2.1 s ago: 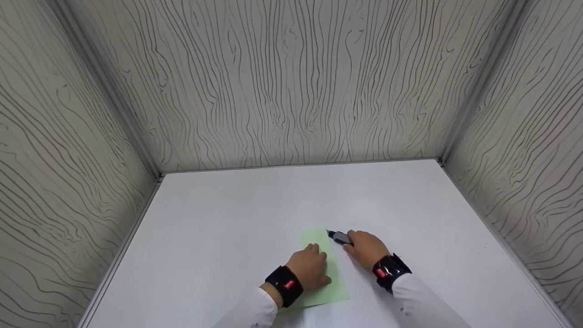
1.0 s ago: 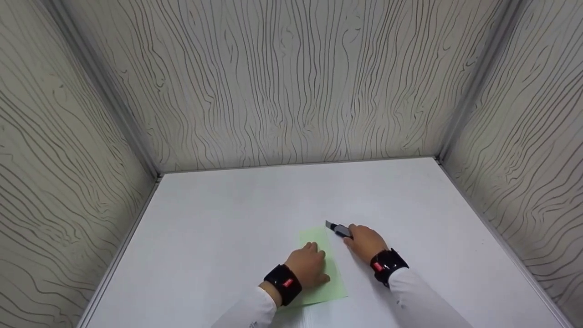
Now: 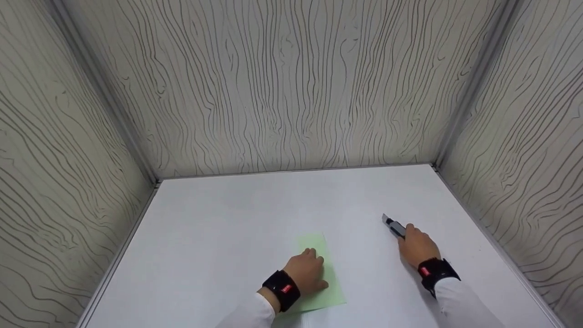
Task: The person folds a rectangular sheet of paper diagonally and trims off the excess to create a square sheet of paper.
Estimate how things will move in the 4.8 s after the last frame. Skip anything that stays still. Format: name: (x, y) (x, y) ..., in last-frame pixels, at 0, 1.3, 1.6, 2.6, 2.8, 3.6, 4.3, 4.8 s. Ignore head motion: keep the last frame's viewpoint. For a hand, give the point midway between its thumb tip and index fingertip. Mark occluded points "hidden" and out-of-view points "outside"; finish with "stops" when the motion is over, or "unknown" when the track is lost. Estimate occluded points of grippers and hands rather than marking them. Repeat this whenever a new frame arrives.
black and gray utility knife: (402, 233) (413, 241) (419, 247) stops
large green paper with diagonal crease: (298, 309) (298, 309) (298, 309) (288, 314) (288, 314) hidden hidden (298, 269)
narrow green paper strip: (324, 267) (324, 267) (324, 267) (315, 259) (314, 259) (313, 262) (316, 259) (317, 257)
left hand: (329, 282) (329, 283) (329, 286) (316, 290) (315, 290) (306, 314) stops
right hand: (410, 244) (408, 242) (380, 240) (316, 297) (316, 299) (315, 299) (314, 296) (315, 294)

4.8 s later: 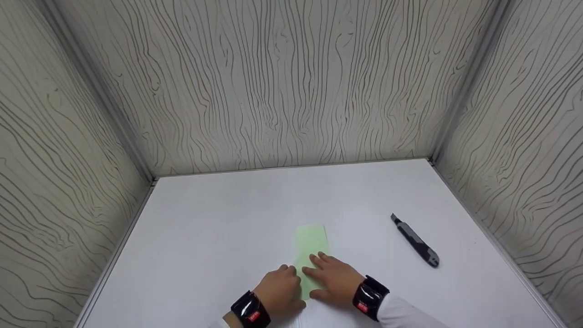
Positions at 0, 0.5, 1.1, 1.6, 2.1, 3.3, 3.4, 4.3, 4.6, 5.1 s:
large green paper with diagonal crease: (295, 264) (296, 263) (297, 262) (300, 262) (302, 259) (310, 256) (311, 256) (312, 256) (312, 252) (314, 249)
narrow green paper strip: (314, 252) (313, 250) (312, 250) (314, 251) (315, 251) (331, 243) (334, 242) (360, 240) stops
left hand: (306, 307) (305, 308) (307, 305) (309, 295) (313, 290) (315, 292) (313, 291) (296, 284) (295, 277) (301, 278)
right hand: (312, 289) (308, 286) (313, 270) (324, 263) (326, 265) (328, 272) (331, 271) (357, 266) (351, 264) (335, 267)

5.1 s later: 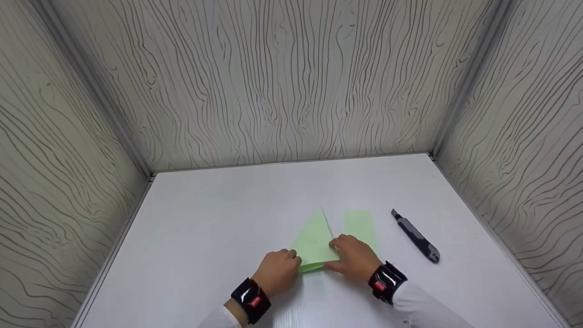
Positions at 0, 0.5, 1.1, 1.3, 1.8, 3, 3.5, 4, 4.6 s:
left hand: (301, 274) (305, 278) (310, 280) (311, 282) (303, 260) (297, 238) (286, 241) (281, 248) (283, 251)
right hand: (335, 263) (336, 258) (330, 248) (331, 251) (335, 246) (338, 245) (343, 252) (340, 270) (341, 265)

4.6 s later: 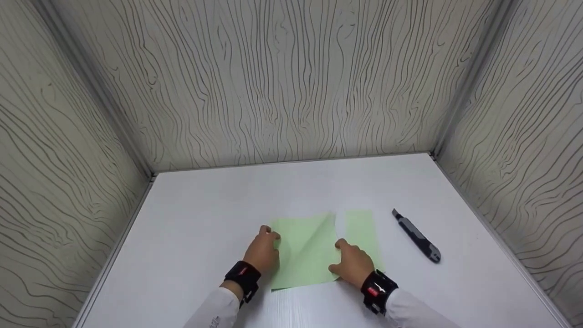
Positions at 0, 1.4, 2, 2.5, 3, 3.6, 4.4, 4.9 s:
left hand: (284, 251) (311, 257) (308, 262) (299, 274) (290, 286) (282, 305) (313, 270) (313, 265)
right hand: (342, 265) (320, 257) (320, 256) (323, 249) (330, 239) (333, 235) (360, 236) (358, 240)

